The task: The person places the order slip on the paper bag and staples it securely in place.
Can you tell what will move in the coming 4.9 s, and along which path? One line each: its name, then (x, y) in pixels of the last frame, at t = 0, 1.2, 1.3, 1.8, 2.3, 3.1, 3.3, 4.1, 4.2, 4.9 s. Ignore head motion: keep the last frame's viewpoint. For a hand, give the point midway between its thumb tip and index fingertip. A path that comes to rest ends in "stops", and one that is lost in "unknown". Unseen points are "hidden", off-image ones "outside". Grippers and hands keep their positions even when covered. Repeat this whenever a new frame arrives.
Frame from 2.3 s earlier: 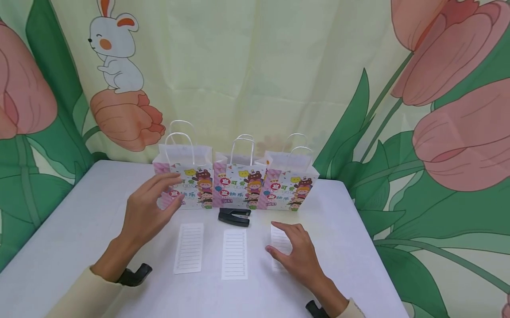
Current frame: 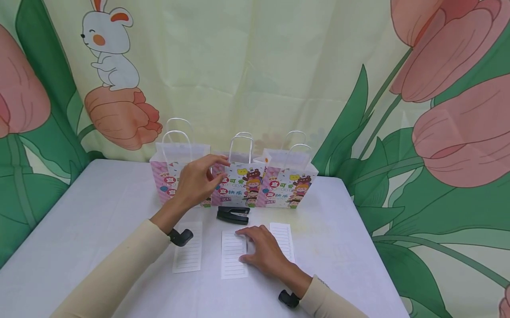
white order slip: (234, 254) (236, 247) (236, 246) (238, 232) (241, 214) (238, 191) (238, 187) (237, 184) stops
right hand: (239, 247) (242, 243) (242, 243) (247, 229) (250, 212) (247, 189) (246, 185) (246, 181) (246, 181) (252, 187)

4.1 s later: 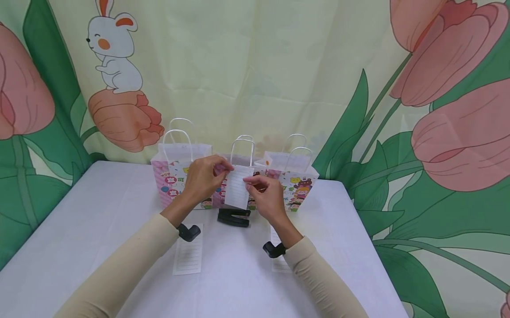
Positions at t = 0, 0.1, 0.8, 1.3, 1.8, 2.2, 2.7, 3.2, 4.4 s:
right hand: (247, 183) (247, 183) (253, 189) (247, 202) (238, 210) (234, 214) (232, 216) (232, 220) (234, 216)

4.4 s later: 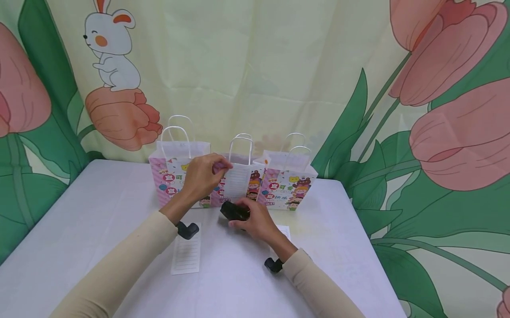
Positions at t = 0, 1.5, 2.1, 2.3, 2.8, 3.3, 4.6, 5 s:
black stapler: (235, 211) (240, 192) (246, 176) (248, 172) (249, 162) (245, 160) (240, 164) (240, 163)
right hand: (233, 215) (240, 193) (245, 179) (247, 174) (248, 163) (244, 161) (239, 166) (238, 165)

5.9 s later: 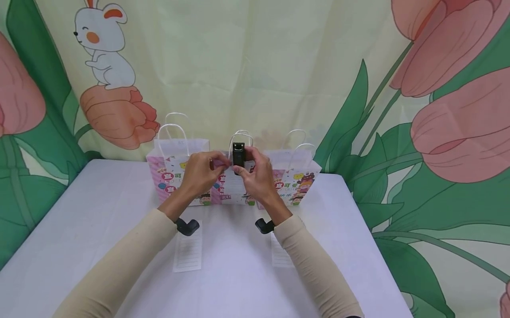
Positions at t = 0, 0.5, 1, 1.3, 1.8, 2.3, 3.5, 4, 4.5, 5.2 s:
black stapler: (238, 156) (238, 156) (238, 156) (238, 157) (237, 158) (238, 158) (240, 150) (243, 157) (246, 171) (245, 194)
right hand: (237, 157) (237, 157) (236, 159) (235, 160) (236, 160) (236, 160) (239, 147) (243, 153) (246, 171) (243, 194)

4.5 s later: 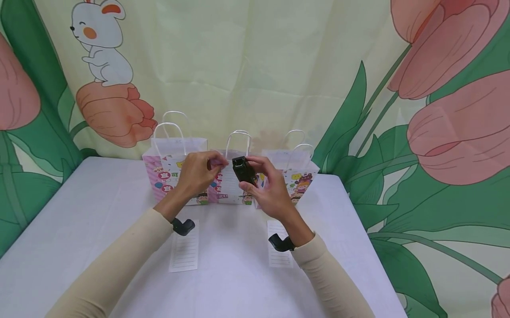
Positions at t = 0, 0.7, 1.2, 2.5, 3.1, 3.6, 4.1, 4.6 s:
black stapler: (245, 171) (245, 194) (241, 211) (237, 238) (237, 240) (241, 239) stops
left hand: (227, 165) (226, 165) (226, 165) (227, 165) (227, 165) (219, 163) (200, 164) (172, 162)
right hand: (244, 171) (241, 194) (235, 211) (233, 241) (232, 242) (226, 235) (220, 228) (211, 229)

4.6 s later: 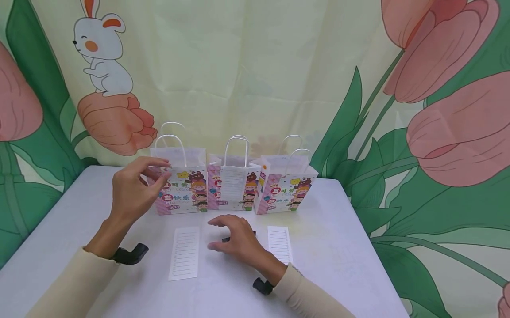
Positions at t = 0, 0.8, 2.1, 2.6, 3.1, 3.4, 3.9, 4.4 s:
white order slip: (184, 254) (184, 254) (185, 254) (186, 249) (184, 244) (183, 234) (185, 215) (184, 200)
right hand: (210, 235) (191, 241) (191, 247) (191, 244) (189, 235) (189, 227) (192, 211) (192, 196)

